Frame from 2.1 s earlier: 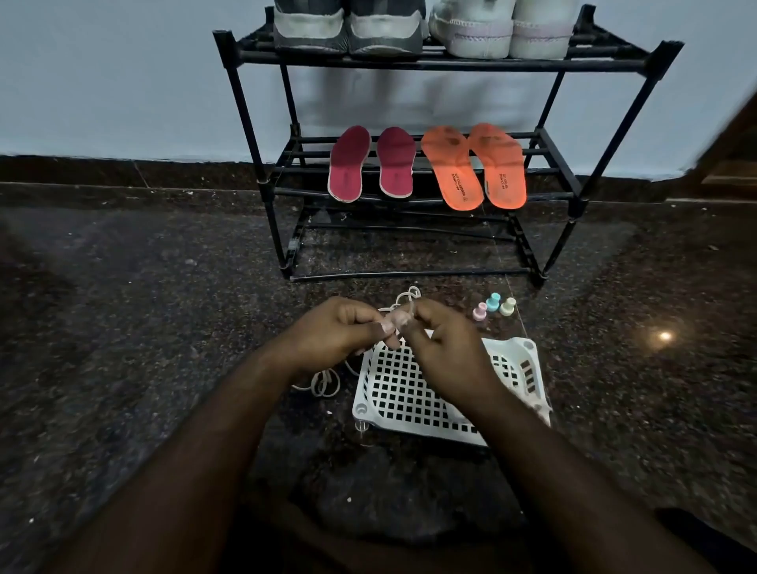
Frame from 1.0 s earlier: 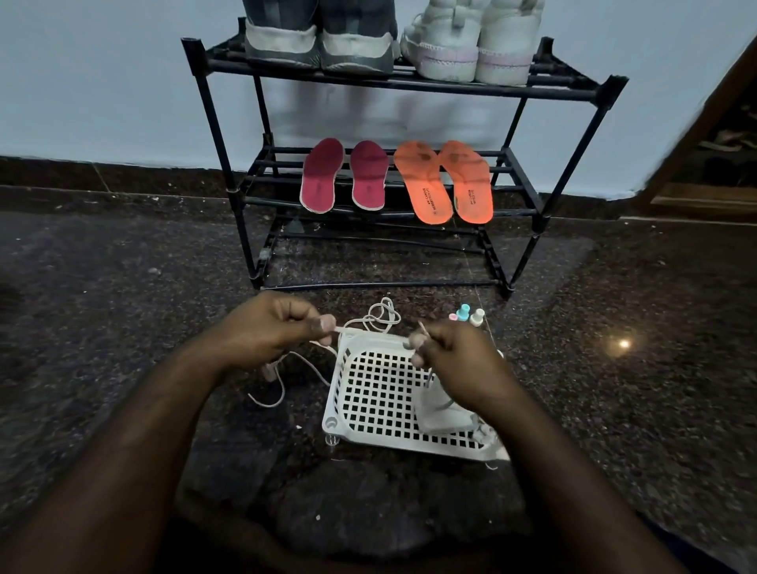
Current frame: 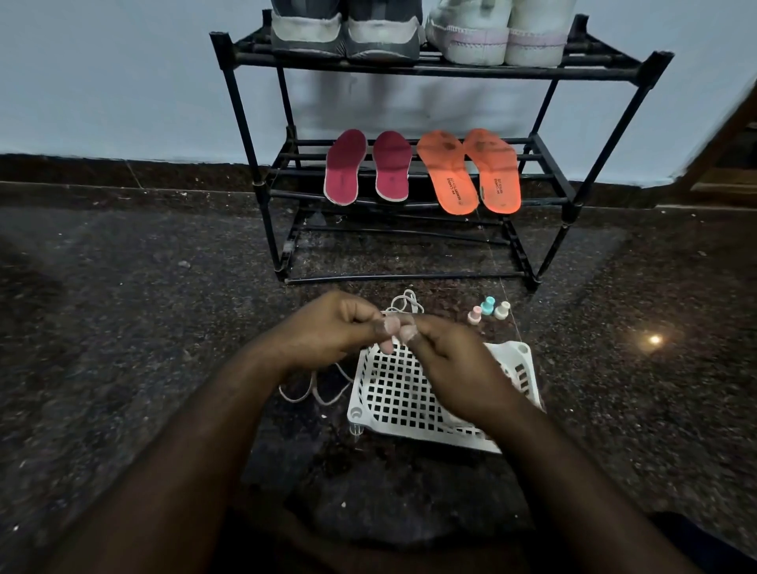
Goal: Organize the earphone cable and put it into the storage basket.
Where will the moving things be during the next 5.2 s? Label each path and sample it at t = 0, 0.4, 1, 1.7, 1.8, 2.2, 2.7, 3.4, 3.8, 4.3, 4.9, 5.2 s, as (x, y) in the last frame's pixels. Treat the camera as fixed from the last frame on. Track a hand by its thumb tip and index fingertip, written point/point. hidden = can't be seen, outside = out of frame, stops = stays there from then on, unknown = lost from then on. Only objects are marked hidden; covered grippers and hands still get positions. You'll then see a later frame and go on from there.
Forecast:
white flat cord: (397, 333) (402, 326) (401, 313) (399, 356) (393, 335) (394, 339) (417, 398) (384, 425) (387, 428) (378, 423) (370, 326) (376, 341)
left hand: (401, 317)/(393, 347) (386, 313)/(381, 337) (366, 310)/(361, 333) (391, 322)/(384, 346) (382, 317)/(374, 343) (380, 317)/(368, 346) (363, 309)/(356, 321) (394, 308)/(404, 301) (402, 322)/(409, 310) (402, 326)/(410, 318) (278, 261)/(280, 252) (343, 271)/(353, 275)
right hand: (401, 327)/(385, 330) (416, 319)/(399, 318) (442, 308)/(431, 327) (391, 334)/(377, 347) (405, 329)/(397, 349) (401, 334)/(393, 353) (405, 333)/(393, 350) (398, 324)/(379, 335) (395, 325)/(397, 359) (393, 327)/(383, 354) (411, 331)/(410, 354) (412, 330)/(423, 355)

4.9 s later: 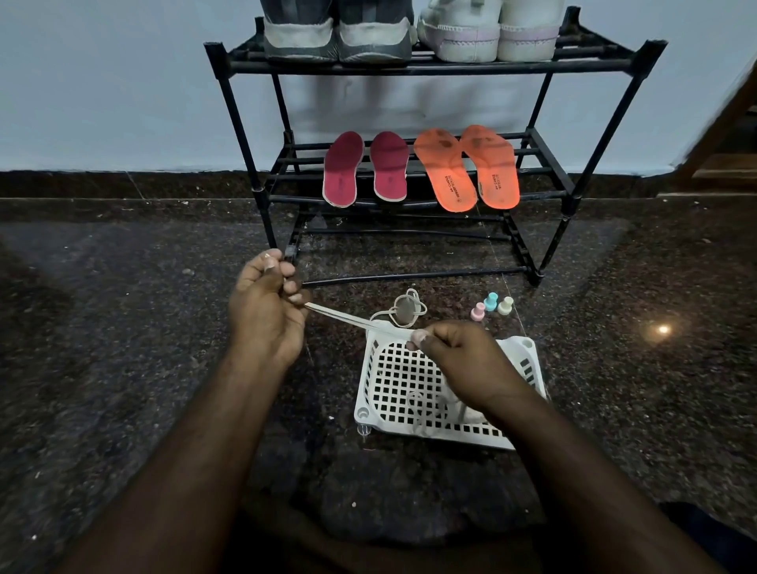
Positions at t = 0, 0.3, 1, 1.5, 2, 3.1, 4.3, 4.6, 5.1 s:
white flat cord: (373, 327) (379, 341) (390, 322) (399, 356) (381, 327) (397, 341) (361, 333) (334, 335) (315, 326)
left hand: (280, 265)/(282, 256) (344, 273)/(354, 276) (310, 318)/(312, 317) (402, 319)/(404, 332) (352, 312)/(357, 320) (411, 310)/(410, 306) (314, 269)/(321, 263) (242, 271)/(244, 264) (212, 274)/(217, 266)
right hand: (414, 330)/(414, 353) (415, 328)/(426, 353) (462, 308)/(464, 316) (405, 332)/(406, 339) (474, 305)/(466, 297) (414, 305)/(433, 276) (361, 340)/(350, 349) (378, 347)/(386, 382) (418, 354)/(417, 359)

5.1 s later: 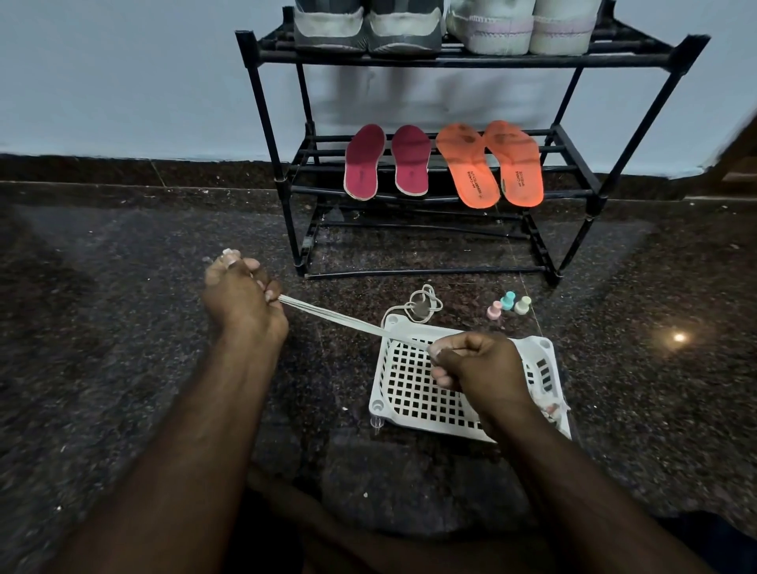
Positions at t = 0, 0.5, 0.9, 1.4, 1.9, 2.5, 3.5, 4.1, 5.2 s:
white flat cord: (335, 317) (359, 354) (418, 359) (410, 376) (381, 339) (369, 353) (357, 360) (374, 357) (402, 369)
left hand: (235, 261)/(241, 254) (326, 253)/(335, 252) (428, 307)/(434, 319) (432, 323)/(443, 336) (356, 288)/(368, 282) (338, 282)/(349, 296) (317, 288)/(330, 307) (359, 289)/(366, 316) (392, 366)/(395, 362)
right hand: (436, 350)/(435, 354) (454, 338)/(430, 327) (435, 329)/(434, 322) (442, 323)/(450, 312) (380, 346)/(378, 359) (377, 359)/(365, 378) (362, 377)/(357, 386) (375, 356)/(385, 346) (406, 366)/(409, 364)

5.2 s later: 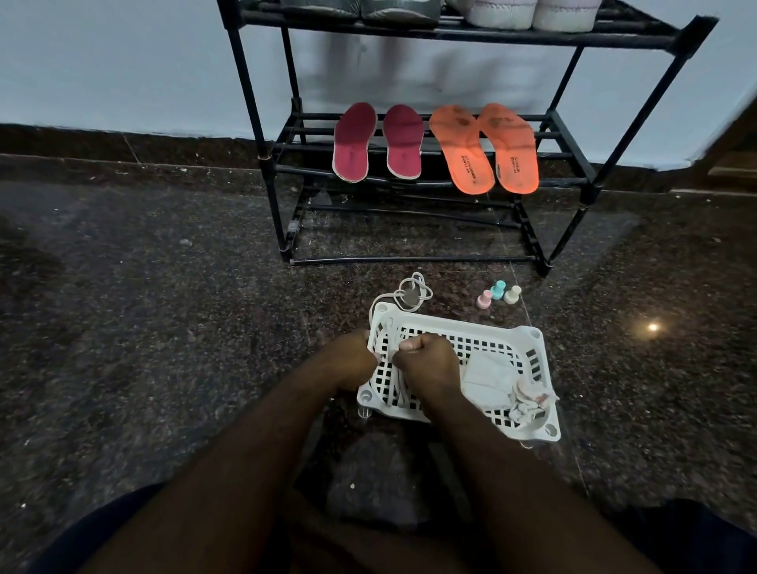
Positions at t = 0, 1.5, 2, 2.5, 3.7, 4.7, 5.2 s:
white flat cord: (412, 291) (412, 291) (408, 291) (390, 270) (350, 274) (430, 349) (410, 341)
left hand: (382, 356)/(384, 351) (384, 367)/(387, 352) (373, 358)/(366, 329) (365, 325)/(353, 303) (347, 276)/(365, 278) (397, 287)/(414, 275) (380, 271)/(387, 252)
right hand: (396, 355)/(399, 353) (389, 382)/(385, 379) (438, 292)/(434, 289) (407, 251)/(403, 251) (407, 281)/(393, 272) (421, 295)/(409, 277) (427, 292)/(422, 282)

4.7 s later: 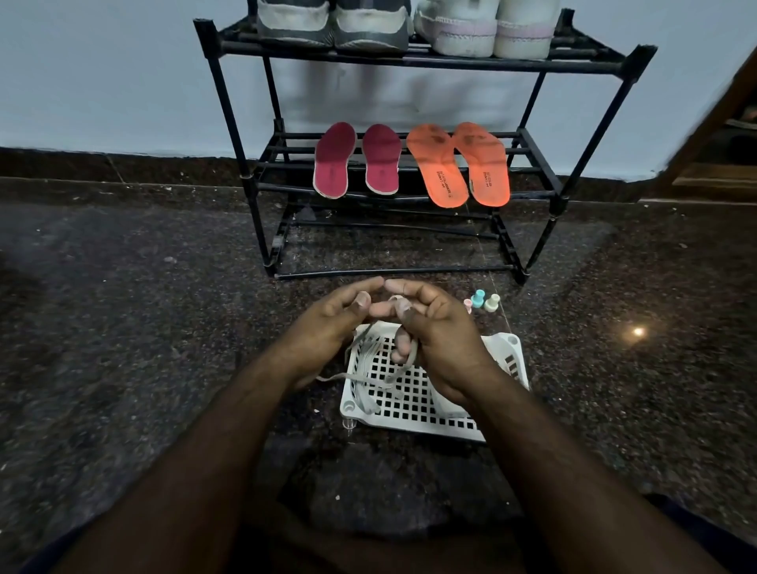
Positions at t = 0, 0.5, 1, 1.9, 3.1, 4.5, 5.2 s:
white flat cord: (400, 355) (381, 347) (363, 332) (345, 297) (403, 284) (394, 287) (361, 367)
left hand: (374, 298)/(391, 286) (358, 283)/(365, 265) (350, 289)/(358, 276) (328, 277)/(330, 290) (323, 268)/(320, 303) (294, 274)/(297, 275) (321, 259)/(336, 257)
right hand: (396, 305)/(385, 288) (402, 302)/(397, 292) (402, 312)/(399, 302) (385, 333)/(376, 350) (485, 279)/(476, 287) (447, 294)/(444, 315) (414, 298)/(406, 296)

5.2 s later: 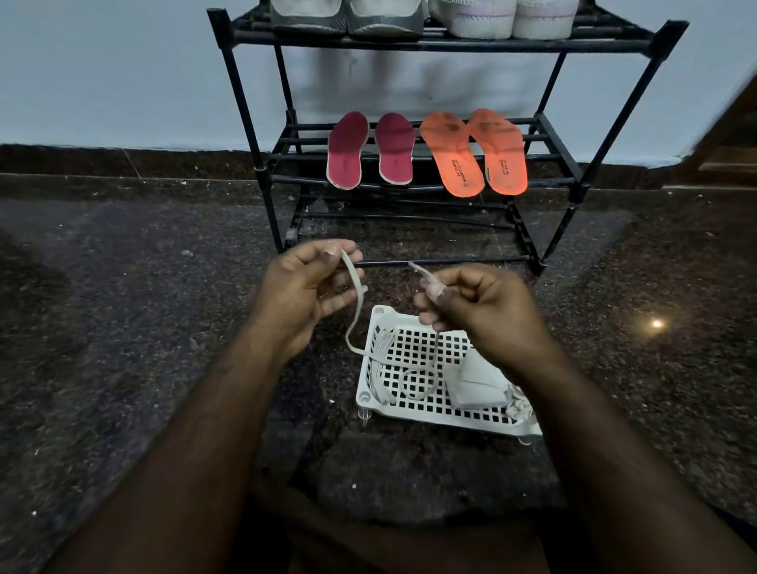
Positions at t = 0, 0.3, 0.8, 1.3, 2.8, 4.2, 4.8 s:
white flat cord: (378, 357) (398, 356) (393, 321) (379, 290) (401, 337) (391, 325) (346, 316)
left hand: (337, 249)/(351, 248) (379, 274)/(385, 263) (385, 279)/(395, 267) (316, 244)/(319, 238) (388, 289)/(397, 289) (391, 280)/(402, 280) (296, 257)/(299, 251)
right hand: (431, 289)/(423, 287) (421, 284)/(411, 277) (404, 289)/(399, 293) (400, 301)/(386, 303) (430, 307)/(427, 289) (390, 311)/(429, 252) (372, 333)/(366, 348)

